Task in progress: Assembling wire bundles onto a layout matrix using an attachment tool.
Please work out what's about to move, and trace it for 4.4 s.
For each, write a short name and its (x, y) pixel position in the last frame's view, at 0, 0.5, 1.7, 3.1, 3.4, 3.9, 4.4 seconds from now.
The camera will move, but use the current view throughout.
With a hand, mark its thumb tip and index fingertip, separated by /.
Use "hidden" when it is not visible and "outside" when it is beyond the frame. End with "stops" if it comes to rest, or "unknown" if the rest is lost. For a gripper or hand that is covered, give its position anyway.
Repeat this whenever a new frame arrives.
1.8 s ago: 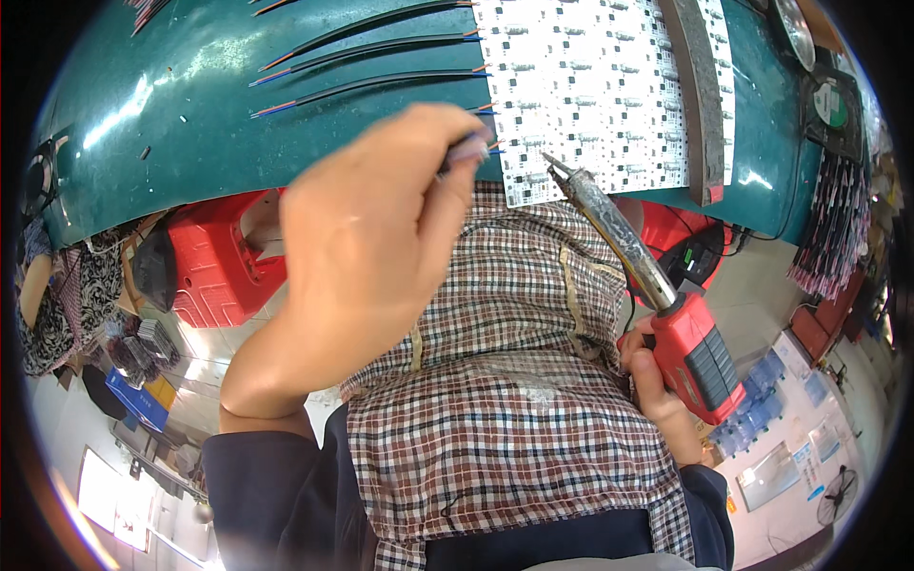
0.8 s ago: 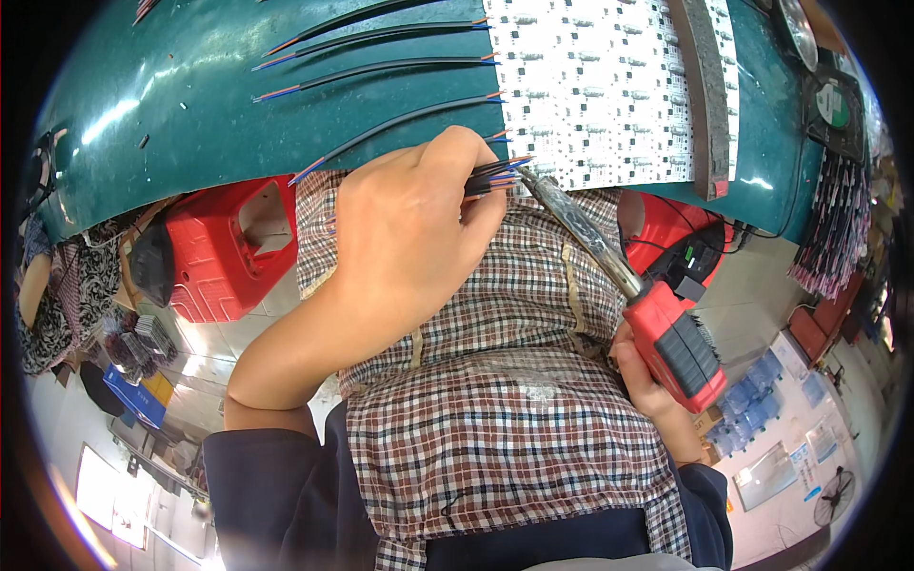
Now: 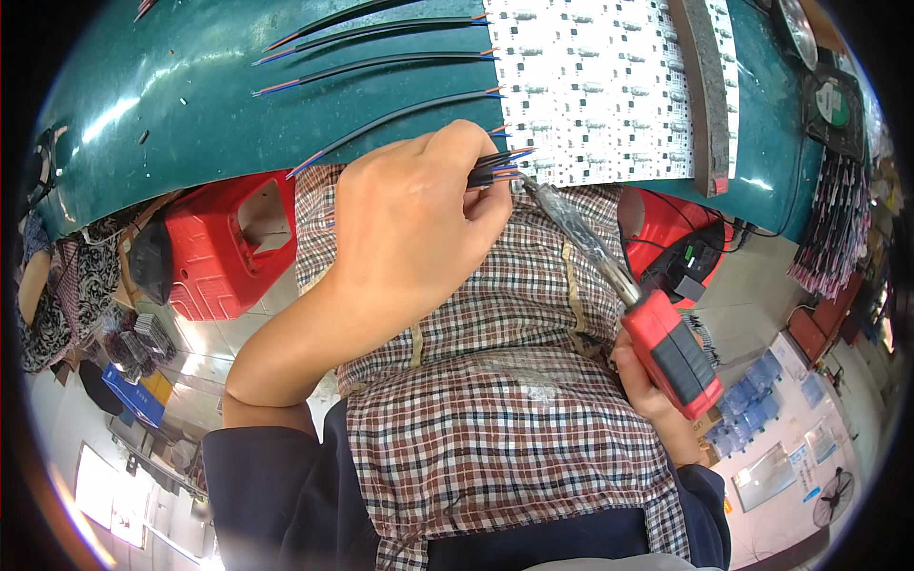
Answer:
red soldering gun: (653, 320) (677, 315) (687, 266) (753, 181) (722, 156) (712, 136) (736, 142)
bundle of black wires with blue and orange tips: (478, 171) (468, 137) hidden hidden hidden hidden hidden
left hand: (490, 179)/(477, 164) (452, 136)/(463, 120) unknown
right hand: (605, 350)/(617, 334) (622, 341)/(629, 320) (633, 299)/(638, 283) (699, 230)/(708, 194) (665, 225)/(673, 185) (663, 218)/(669, 185) (690, 209)/(694, 186)

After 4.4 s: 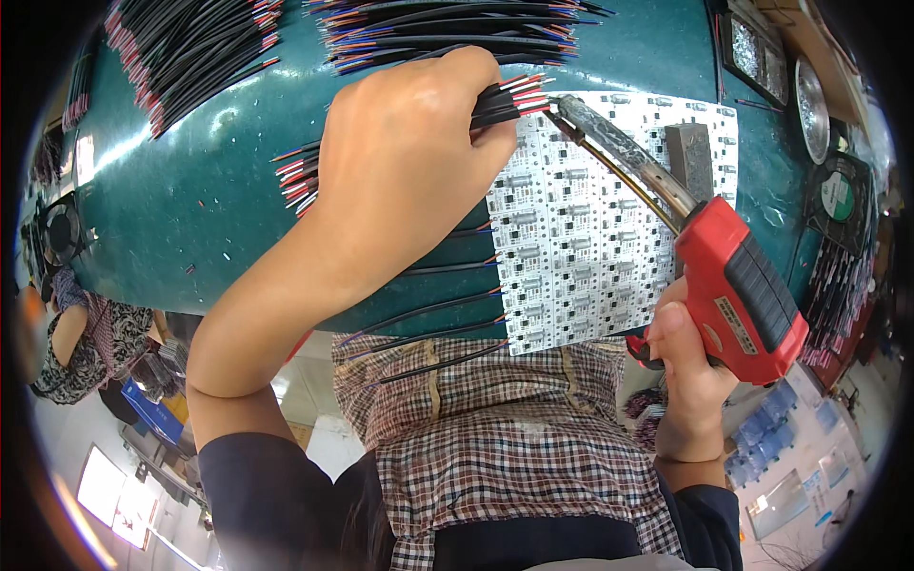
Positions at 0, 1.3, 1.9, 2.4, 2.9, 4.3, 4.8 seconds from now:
red soldering gun: (711, 240) (713, 257) (724, 260) (732, 268) (720, 277) (699, 273) (703, 279)
bundle of black wires with red and white tips: (483, 108) (479, 86) (499, 97) (472, 59) (488, 115) (486, 109) (492, 115)
left hand: (502, 114)/(480, 95) (499, 110)/(476, 97) (504, 110)/(489, 85) (490, 77)/(477, 85) (501, 127)/(487, 113) (504, 136)/(481, 119) (502, 139)/(479, 121)
right hand: (662, 305)/(670, 279) (657, 320)/(669, 287) (666, 324)/(668, 303) (672, 324)/(683, 290) (665, 329)/(673, 304) (647, 336)/(654, 317) (651, 337)/(660, 322)

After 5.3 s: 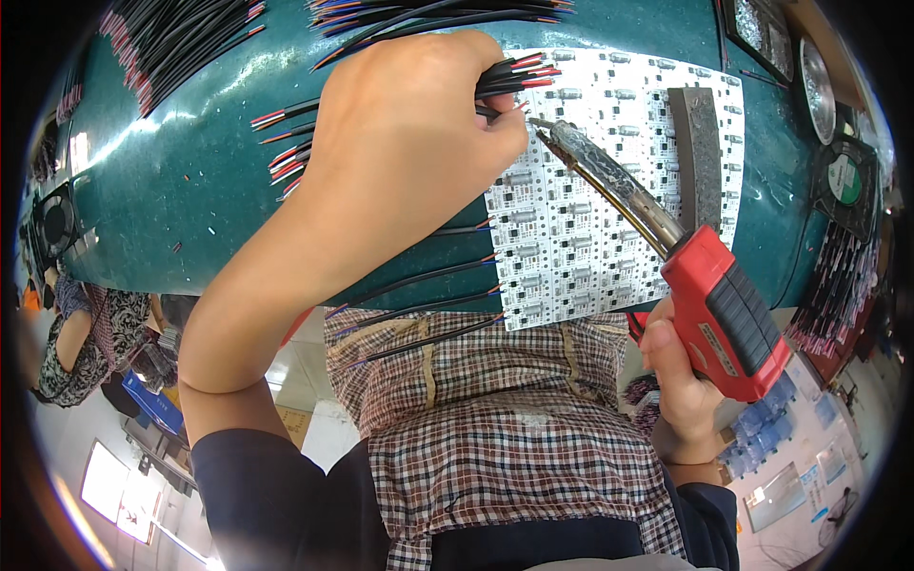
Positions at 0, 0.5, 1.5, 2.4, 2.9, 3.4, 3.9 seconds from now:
red soldering gun: (698, 266) (731, 269) (706, 281) (707, 275) (693, 275) (697, 287) (696, 290)
bundle of black wires with red and white tips: (488, 81) (478, 75) (485, 144) (494, 127) (491, 121) (489, 117) (500, 124)
left hand: (503, 107)/(477, 86) (501, 93)/(481, 72) (501, 140)/(485, 127) (511, 138)/(488, 118) stops
right hand: (636, 335)/(652, 300) (673, 321)/(675, 316) (650, 335)/(662, 303) (639, 336)/(653, 302) (640, 332)/(651, 318) (647, 337)/(657, 327) (640, 342)/(650, 323)

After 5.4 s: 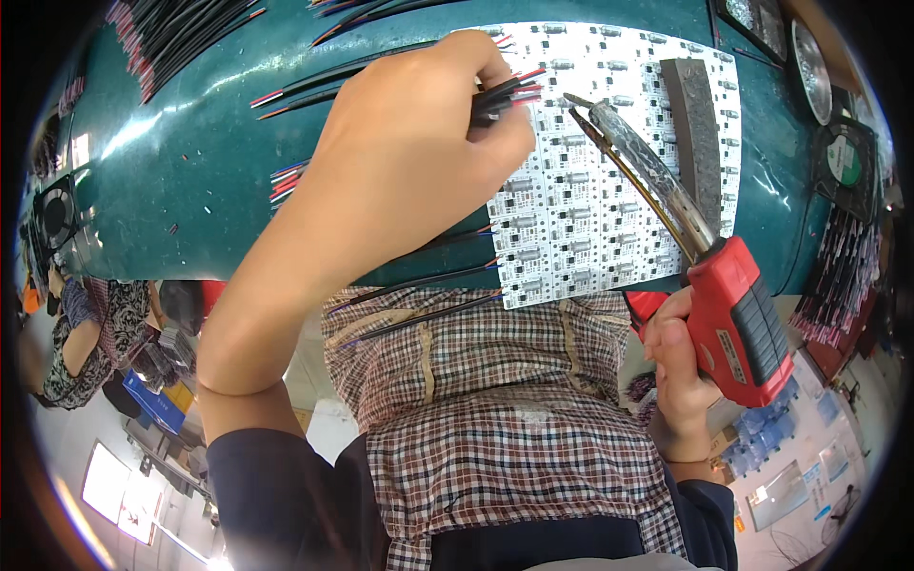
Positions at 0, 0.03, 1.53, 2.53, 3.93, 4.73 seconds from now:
red soldering gun: (723, 274) (723, 274) (697, 293) (689, 289) (678, 297) (708, 305)
bundle of black wires with red and white tips: (483, 103) (480, 96) (498, 140) (490, 122) (497, 118) (478, 55)
left hand: (507, 113)/(487, 94) (505, 109)/(484, 95) (516, 154)/(481, 138) (507, 148)/(479, 129) (507, 140)/(488, 123) (486, 82)/(467, 55)
right hand: (665, 320)/(673, 308) (665, 320)/(674, 307) (647, 336)/(650, 325) (626, 341)/(640, 313) (620, 347)/(631, 318) (652, 340)/(656, 339)

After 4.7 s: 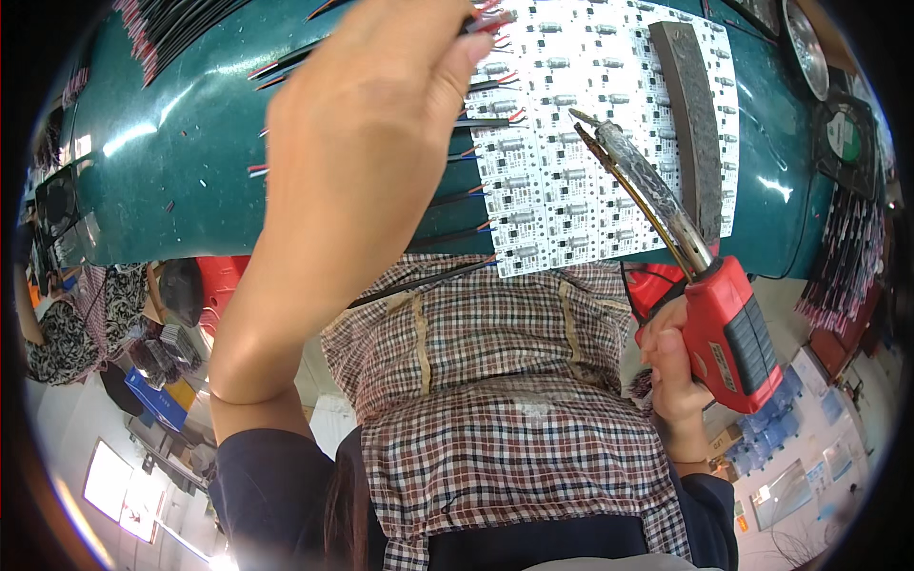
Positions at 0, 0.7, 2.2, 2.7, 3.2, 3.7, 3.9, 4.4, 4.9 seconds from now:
red soldering gun: (717, 291) (691, 297) (678, 295) (680, 304) (682, 308) (694, 308) (698, 312) (690, 313) (668, 302)
bundle of black wires with red and white tips: (471, 26) (477, 154) (483, 121) (480, 120) (488, 120) (477, 119) (428, 32) (491, 171) (476, 171)
left hand: (480, 51)/(460, 27) (505, 154)/(488, 142) (495, 154)/(477, 140) (493, 149)/(478, 136) (495, 147)/(481, 135) (486, 132)/(476, 125) (434, 52)/(426, 37) (493, 174)/(482, 164) (507, 178)/(479, 172)
right hand: (660, 328)/(663, 328) (638, 341)/(645, 319) (620, 344)/(632, 314) (621, 349)/(632, 321) (623, 350)/(631, 325) (630, 348)/(636, 330) (632, 351)/(638, 333) (639, 349)/(642, 351) (612, 348)/(621, 323)

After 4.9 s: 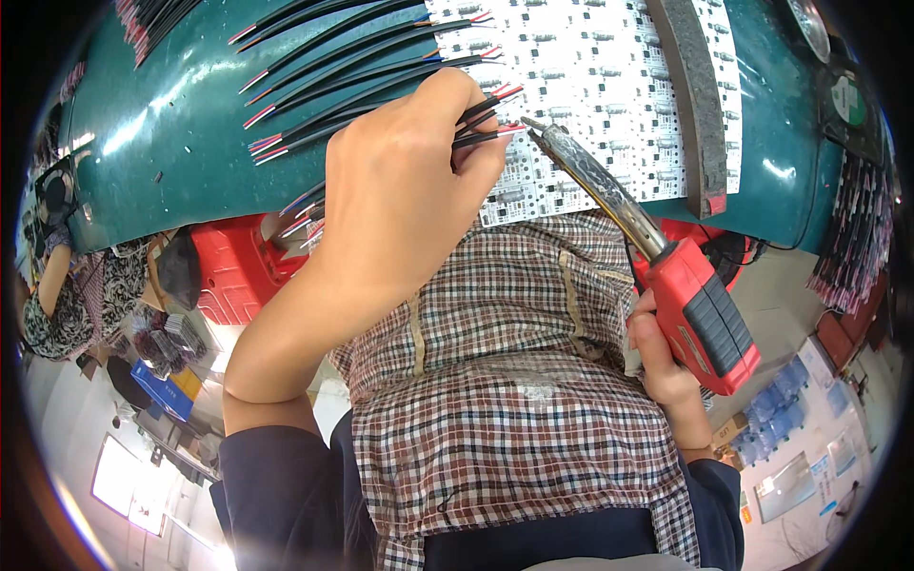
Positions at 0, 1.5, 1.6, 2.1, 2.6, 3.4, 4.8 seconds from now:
red soldering gun: (680, 274) (687, 278) (681, 276) (688, 287) (684, 283) (709, 286) (674, 296)
bundle of black wires with red and white tips: (467, 126) (470, 104) (472, 103) (468, 100) (469, 95) (461, 88) (486, 148)
left hand: (501, 134)/(470, 127) (496, 128)/(470, 119) (493, 127)/(469, 120) (497, 128)/(474, 114) (494, 127)/(470, 111) (482, 99)/(479, 102) (495, 156)/(469, 151)
right hand: (620, 323)/(630, 297) (625, 327)/(637, 299) (624, 325)/(634, 298) (624, 334)/(636, 308) (622, 333)/(633, 304) (651, 326)/(654, 317) (619, 342)/(628, 313)

